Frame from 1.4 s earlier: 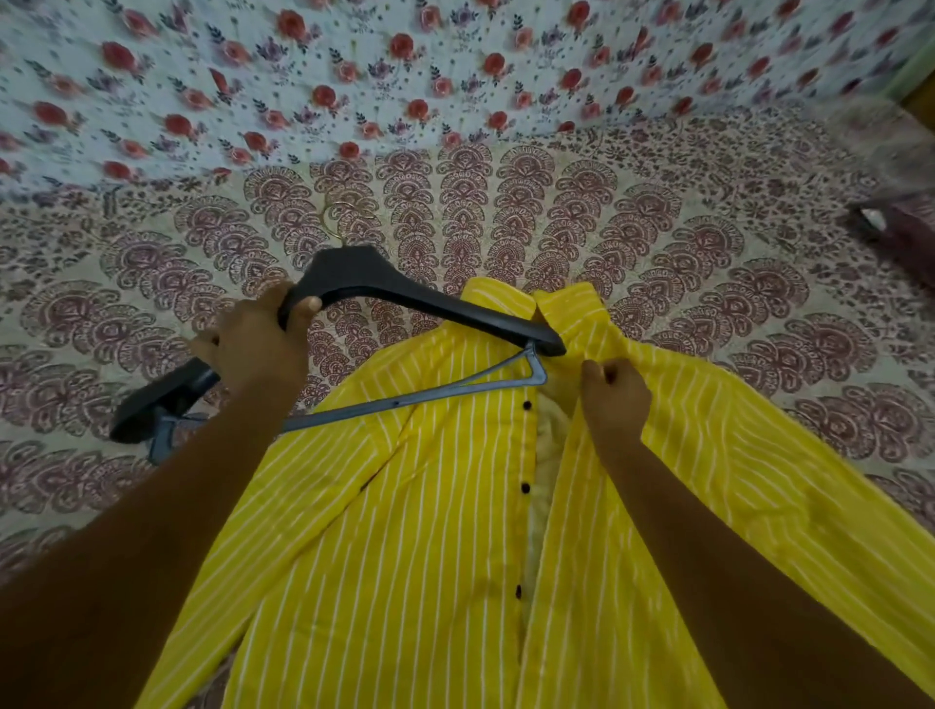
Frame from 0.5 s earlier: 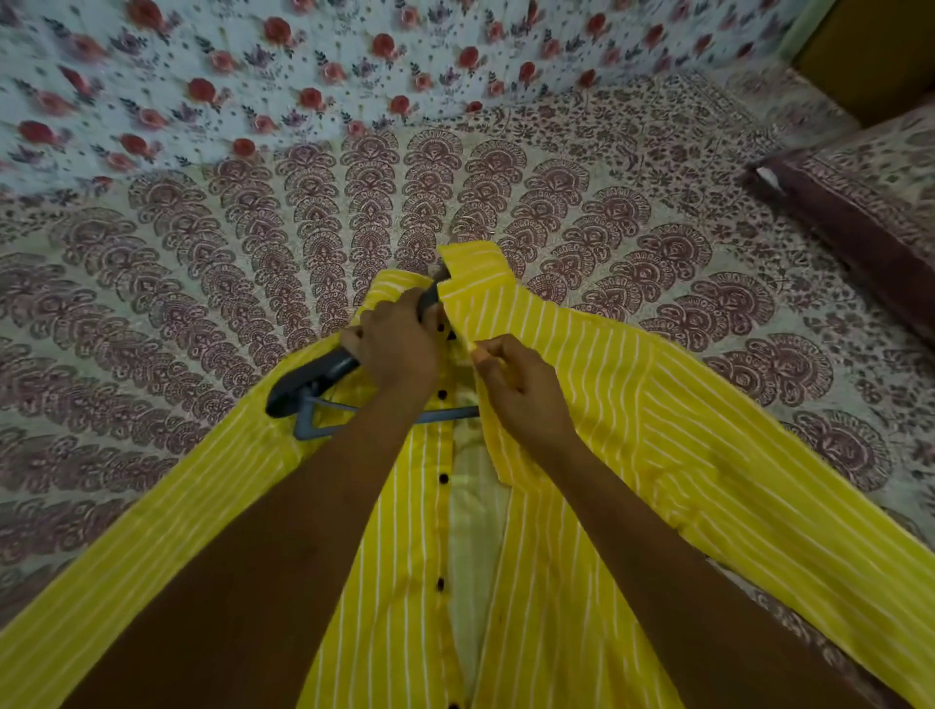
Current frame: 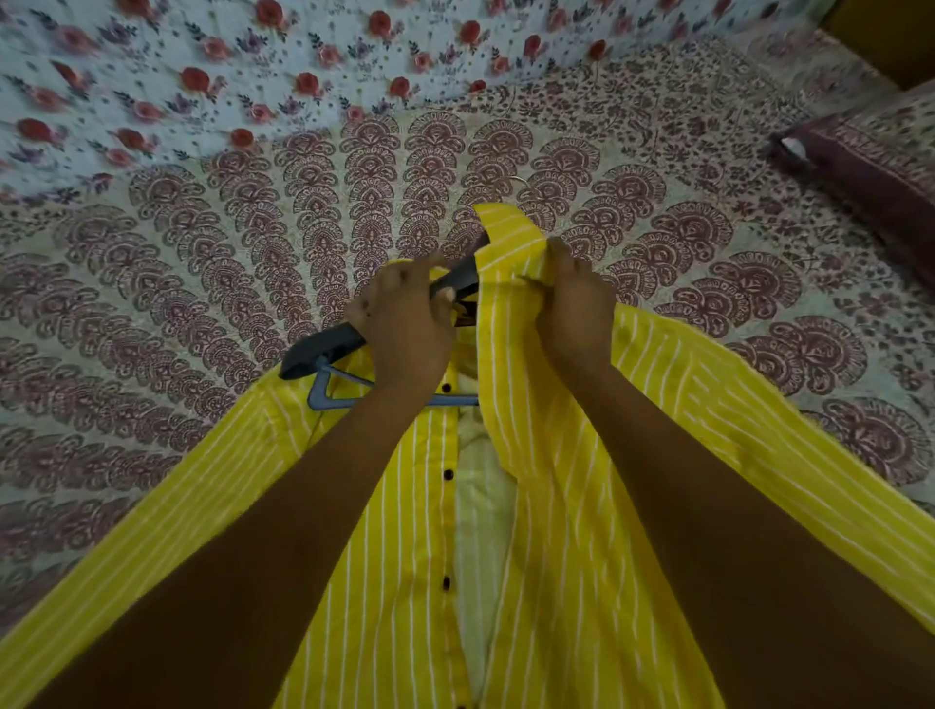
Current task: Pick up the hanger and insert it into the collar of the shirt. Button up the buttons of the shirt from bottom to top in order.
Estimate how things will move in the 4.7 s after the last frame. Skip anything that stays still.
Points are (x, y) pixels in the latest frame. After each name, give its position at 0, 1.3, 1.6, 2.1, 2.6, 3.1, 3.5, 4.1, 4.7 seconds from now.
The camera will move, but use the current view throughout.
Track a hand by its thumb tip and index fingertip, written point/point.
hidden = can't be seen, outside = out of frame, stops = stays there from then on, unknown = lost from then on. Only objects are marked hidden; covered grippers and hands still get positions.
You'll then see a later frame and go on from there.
black plastic hanger: (467, 278) (511, 265) (489, 297) (472, 409) hidden hidden hidden hidden hidden
yellow striped shirt: (489, 563) (467, 584) (452, 585) (465, 574) (471, 558) (482, 597) (467, 632) (459, 647) (463, 697)
left hand: (443, 283)/(434, 255) (304, 332)/(320, 339) (371, 282)/(378, 283) (473, 330)/(467, 316) (420, 423)/(435, 420) (410, 588)/(394, 568) outside/(384, 672) outside outside
right hand: (560, 292)/(562, 230) (578, 280)/(585, 246) (560, 306)/(561, 270) (508, 306)/(516, 290) (491, 421)/(496, 414) (497, 613)/(516, 603) outside outside outside

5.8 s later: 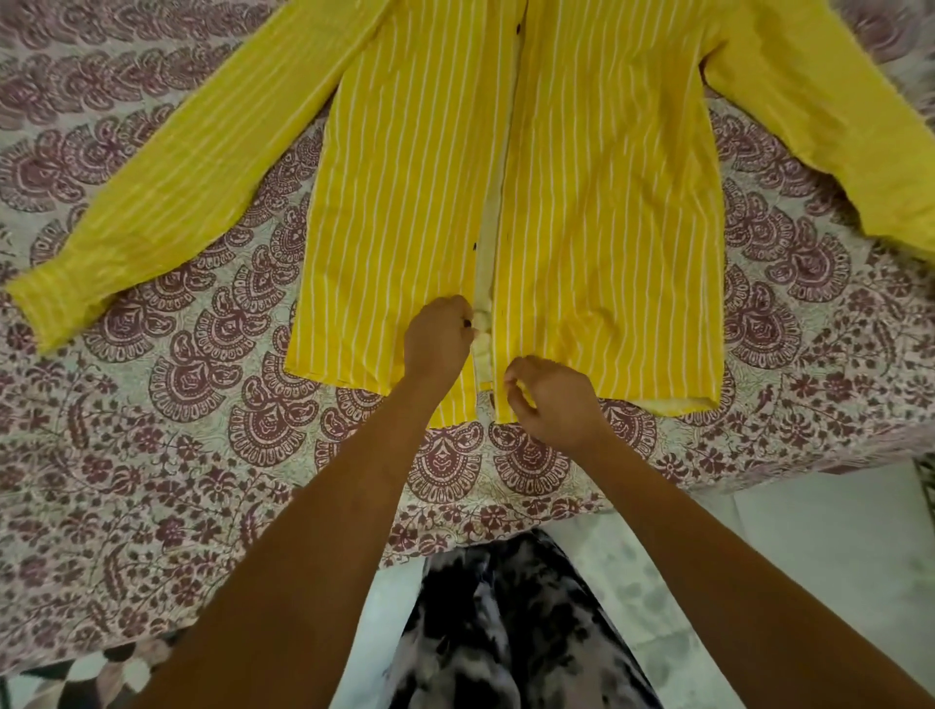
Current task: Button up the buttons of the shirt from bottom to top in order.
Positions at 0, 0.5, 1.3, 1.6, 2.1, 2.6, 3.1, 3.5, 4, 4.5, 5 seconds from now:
yellow striped shirt: (508, 146) (508, 134) (512, 161) (512, 160) (510, 168) (509, 172) (513, 168) (514, 167) (511, 172) (511, 172) (511, 157)
left hand: (474, 330)/(467, 320) (471, 303)/(469, 302) (489, 321)/(489, 319) (498, 314)/(499, 311) (500, 307)/(504, 305) (497, 308)/(500, 305) (516, 309)/(511, 306) (508, 302)/(503, 297) (503, 300)/(499, 306) (493, 300)/(490, 304) (473, 282)/(487, 270)
right hand: (510, 386)/(510, 383) (493, 310)/(515, 294) (513, 340)/(509, 325) (527, 335)/(515, 319) (519, 317)/(512, 318) (526, 317)/(510, 316) (509, 311)/(514, 316) (508, 316)/(517, 312) (506, 314)/(506, 317) (510, 308)/(510, 306) (529, 292)/(527, 287)

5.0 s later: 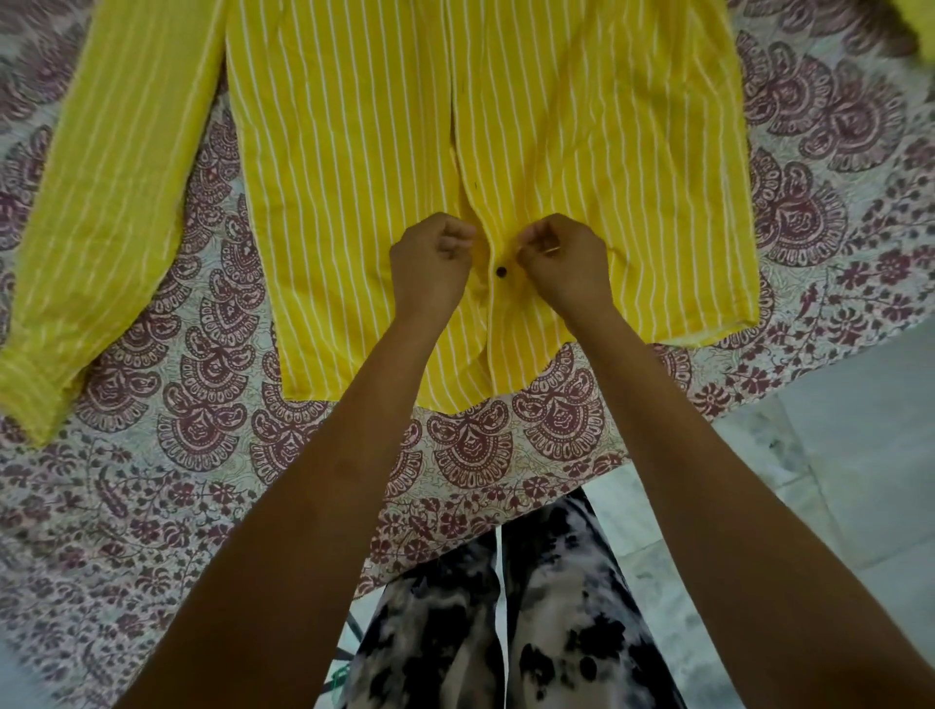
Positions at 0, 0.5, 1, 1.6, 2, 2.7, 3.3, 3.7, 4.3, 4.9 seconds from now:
left hand: (458, 254)/(470, 236) (444, 204)/(465, 188) (478, 196)/(476, 193) (470, 193)/(474, 192) (471, 183)/(474, 185) (477, 194)/(484, 194) (482, 193)/(486, 200) (484, 190)/(480, 191) (480, 194)/(476, 190) (467, 197)/(470, 192)
right hand: (523, 251)/(519, 245) (479, 196)/(483, 167) (503, 196)/(495, 200) (491, 205)/(487, 196) (495, 203)/(491, 189) (509, 200)/(494, 196) (488, 203)/(489, 203) (489, 207)/(491, 203) (494, 202)/(492, 206) (505, 207)/(496, 210)

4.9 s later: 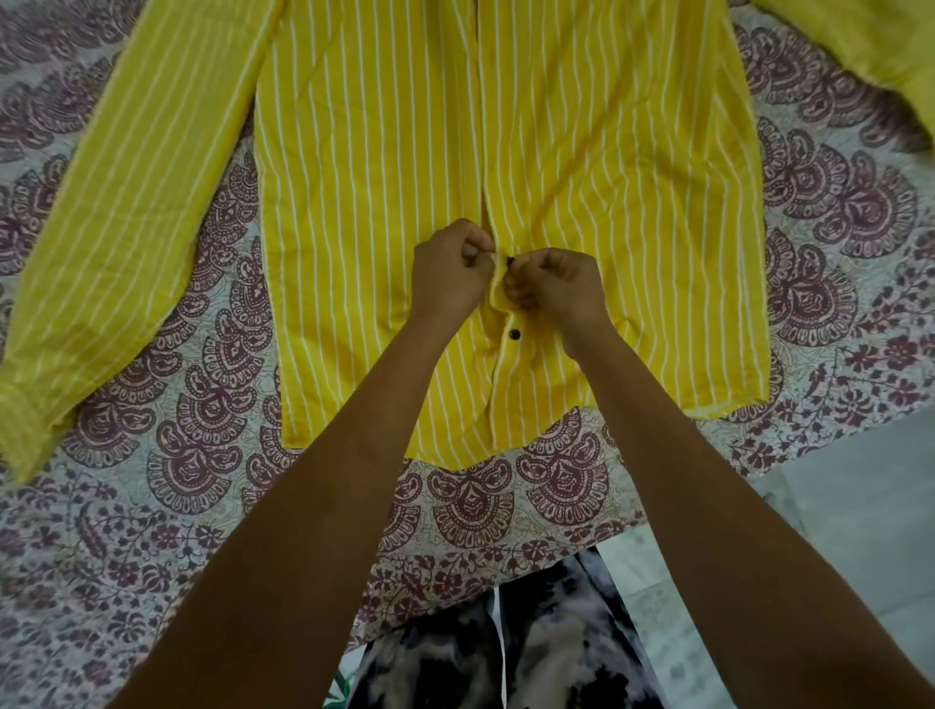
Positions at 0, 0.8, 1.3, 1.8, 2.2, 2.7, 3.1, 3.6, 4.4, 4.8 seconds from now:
yellow striped shirt: (489, 146) (485, 122) (499, 121) (511, 116) (510, 113) (509, 115) (513, 112) (510, 107) (503, 109) (503, 102)
left hand: (485, 256)/(488, 250) (459, 169)/(477, 162) (500, 164)/(494, 159) (508, 152)/(506, 157) (512, 148)/(510, 151) (510, 156)/(511, 160) (514, 152)/(517, 159) (496, 160)/(513, 162) (503, 152)/(506, 153) (491, 141)/(500, 133)
right hand: (522, 268)/(513, 271) (481, 205)/(499, 152) (515, 171)/(515, 171) (532, 177)/(529, 169) (523, 181)/(521, 161) (529, 166)/(517, 157) (536, 163)/(525, 161) (522, 160)/(519, 165) (508, 161)/(511, 156) (505, 153)/(513, 156)

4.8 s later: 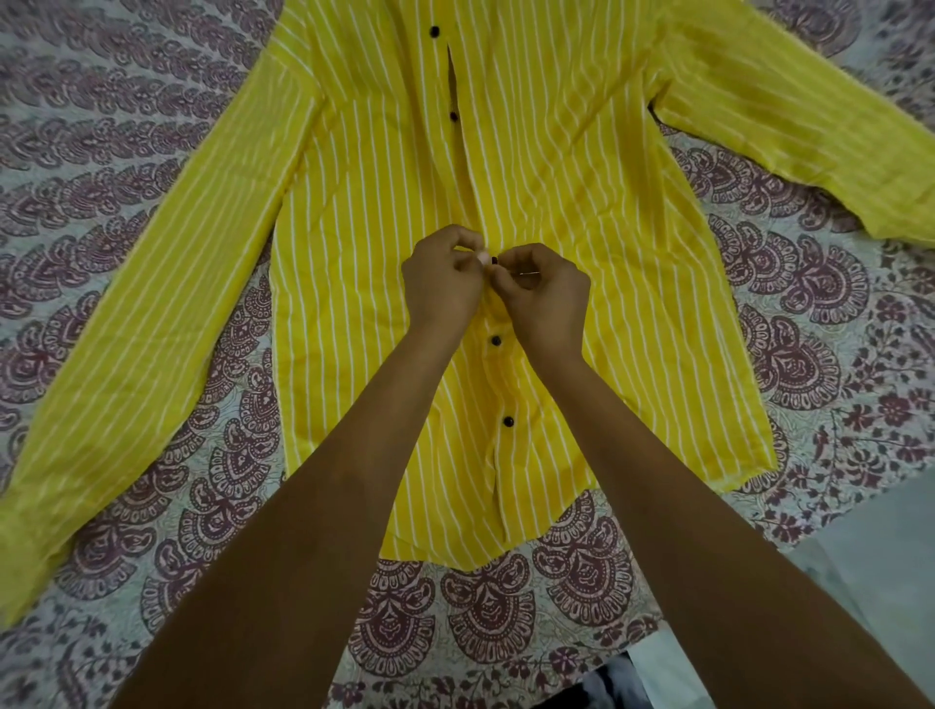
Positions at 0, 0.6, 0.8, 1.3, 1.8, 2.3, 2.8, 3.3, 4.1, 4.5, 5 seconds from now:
yellow striped shirt: (486, 224) (483, 225) (480, 223) (490, 222) (506, 224) (501, 226) (503, 219) (504, 214) (503, 215) (504, 215) (496, 216)
left hand: (478, 254)/(486, 248) (481, 255)/(475, 253) (455, 239)/(463, 229) (459, 198)/(474, 189) (496, 204)/(491, 199) (482, 198)/(471, 190) (479, 185)/(491, 185) (498, 177)/(498, 173) (491, 178)/(496, 176) (496, 183)/(501, 177) (498, 182)/(503, 181)
right hand: (492, 263)/(499, 264) (503, 262)/(501, 265) (503, 244)/(501, 231) (496, 208)/(503, 177) (510, 200)/(511, 200) (506, 202)/(505, 196) (513, 201)/(509, 196) (514, 186)/(515, 180) (506, 200)/(505, 188) (521, 188)/(505, 185) (500, 186)/(502, 189)

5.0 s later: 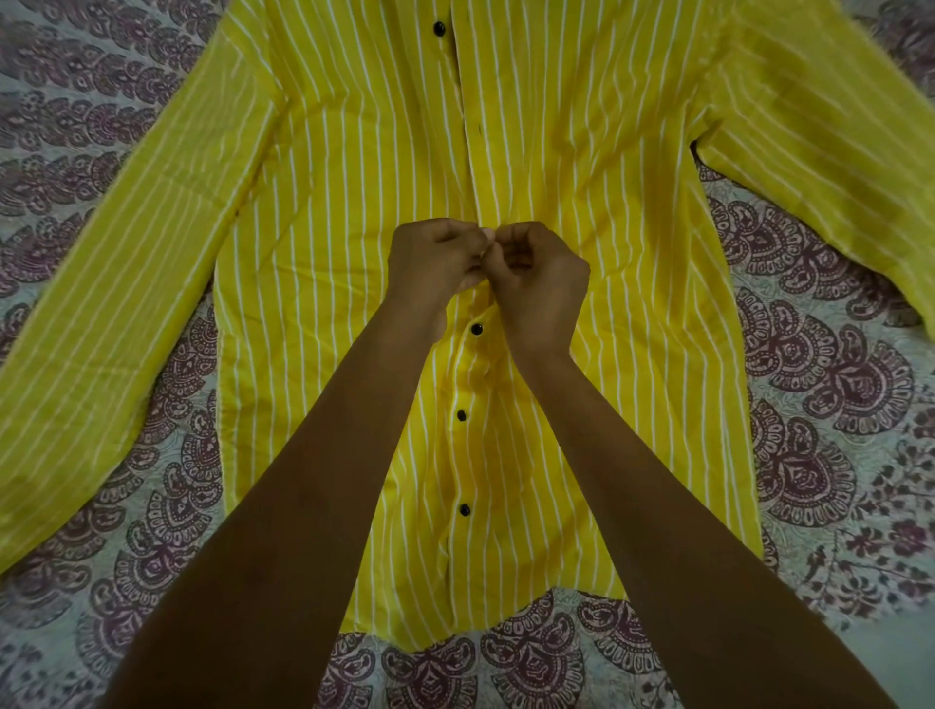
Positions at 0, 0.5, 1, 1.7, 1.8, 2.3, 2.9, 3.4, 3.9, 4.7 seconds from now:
yellow striped shirt: (482, 275) (477, 274) (478, 277) (484, 264) (487, 266) (485, 266) (488, 260) (483, 265) (482, 262) (477, 257)
left hand: (488, 235)/(494, 236) (475, 233)/(474, 227) (472, 242)/(472, 233) (450, 134)/(460, 122) (453, 137)/(464, 124) (462, 151)/(469, 143) (480, 133)/(482, 129) (485, 132)/(492, 128) (480, 134)/(489, 129) (480, 129)/(480, 125)
right hand: (489, 241)/(494, 240) (485, 245)/(488, 242) (486, 257)/(480, 256) (458, 178)/(480, 140) (474, 170)/(487, 145) (485, 171)/(486, 160) (501, 148)/(491, 132) (504, 159)/(503, 139) (512, 146)/(492, 135) (482, 134)/(485, 130)

